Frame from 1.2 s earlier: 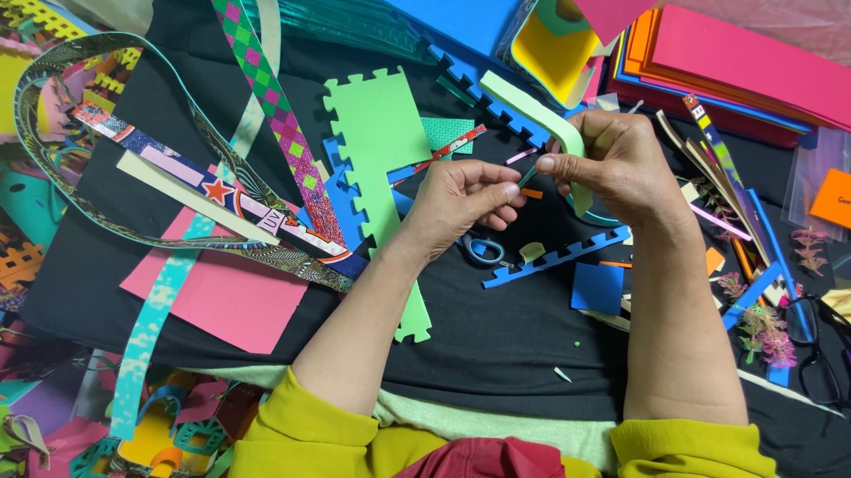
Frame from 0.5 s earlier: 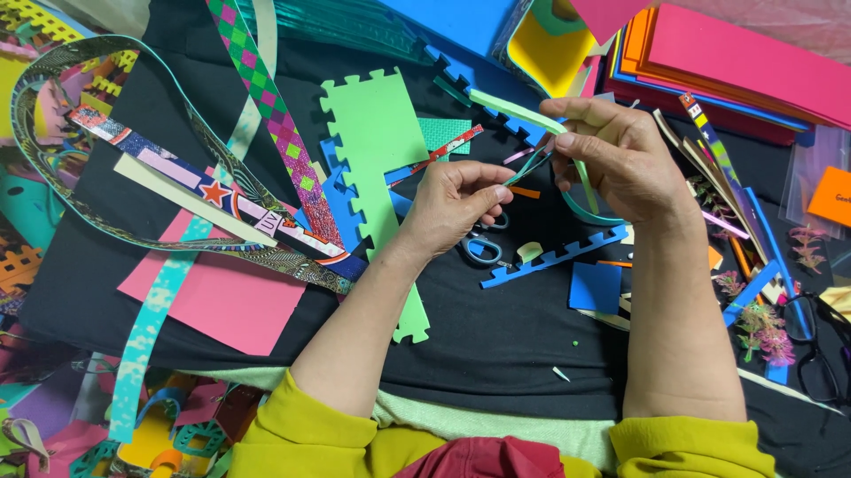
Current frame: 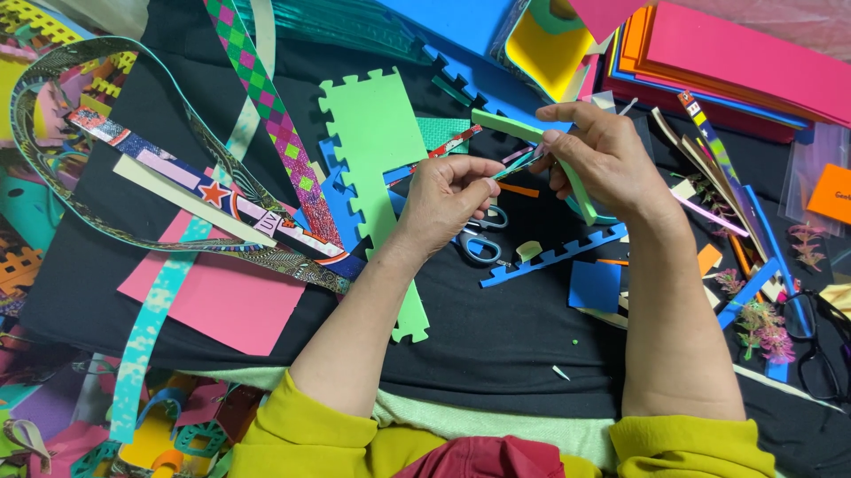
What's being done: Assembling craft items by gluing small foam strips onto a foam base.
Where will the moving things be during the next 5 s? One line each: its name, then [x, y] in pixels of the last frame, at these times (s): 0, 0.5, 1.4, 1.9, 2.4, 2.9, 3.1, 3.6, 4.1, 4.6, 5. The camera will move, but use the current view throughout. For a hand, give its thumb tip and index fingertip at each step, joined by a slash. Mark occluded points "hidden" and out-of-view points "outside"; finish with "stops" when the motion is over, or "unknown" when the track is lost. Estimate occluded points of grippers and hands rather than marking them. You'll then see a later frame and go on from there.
light green foam strip: [545, 138] [528, 149] [558, 146] [560, 153] [560, 180] [510, 145] [504, 139] [503, 149] [533, 171] [547, 180] [550, 175]
thin teal foam strip: [521, 162] [510, 164] [521, 151] [520, 155] [540, 155] [504, 160] stops
small pale green foam ring: [528, 250] [528, 250] [528, 250] [528, 250] [532, 244] [481, 159] [485, 170] [483, 164] [476, 164] [461, 156] [466, 151]
left hand: [492, 184]/[502, 166] [486, 180]/[496, 164] [508, 202]/[505, 158] [520, 262]/[520, 228] [519, 252]/[520, 244] [476, 169]/[482, 153] [470, 172]/[481, 161] [492, 180]/[490, 145] [489, 173]/[491, 139] [476, 160]/[473, 142] [461, 146]/[478, 123]
right hand: [545, 135]/[534, 118] [527, 164]/[512, 137] [533, 157]/[535, 154] [534, 159]/[534, 154] [544, 174]/[544, 169] [521, 168]/[523, 164] [517, 161]/[520, 160] [510, 168]/[515, 169] [503, 168]/[519, 165] [510, 167]/[519, 164] [510, 168]/[512, 157]

